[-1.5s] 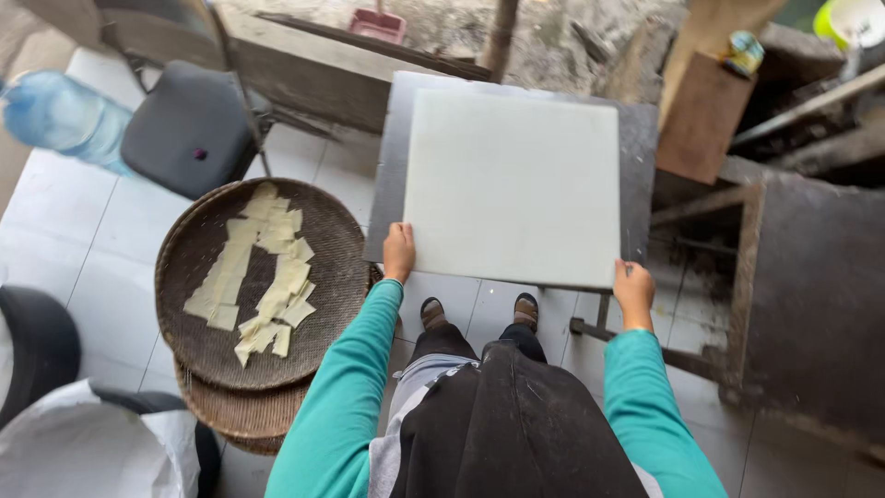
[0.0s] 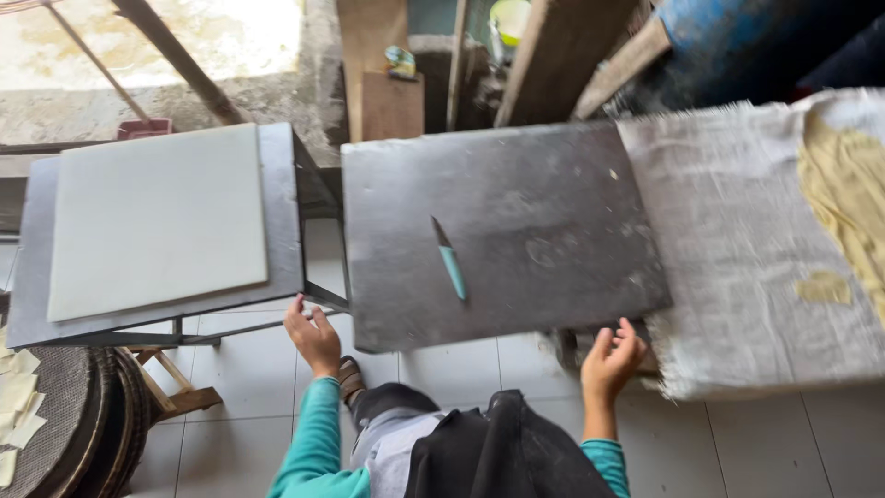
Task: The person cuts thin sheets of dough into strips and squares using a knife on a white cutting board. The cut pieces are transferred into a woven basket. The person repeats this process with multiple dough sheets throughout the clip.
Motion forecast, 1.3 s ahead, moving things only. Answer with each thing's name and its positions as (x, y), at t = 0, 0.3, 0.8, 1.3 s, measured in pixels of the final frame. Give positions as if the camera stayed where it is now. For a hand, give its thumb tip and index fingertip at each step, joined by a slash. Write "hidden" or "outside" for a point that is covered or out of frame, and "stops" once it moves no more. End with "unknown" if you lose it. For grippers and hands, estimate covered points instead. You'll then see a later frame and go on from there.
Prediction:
left hand: (318, 306)/(302, 295) (491, 312)/(487, 293) (622, 353)/(595, 301) (571, 395)/(543, 362)
right hand: (602, 330)/(622, 319) (680, 346)/(695, 336) (680, 365)/(721, 339) (611, 370)/(602, 340)

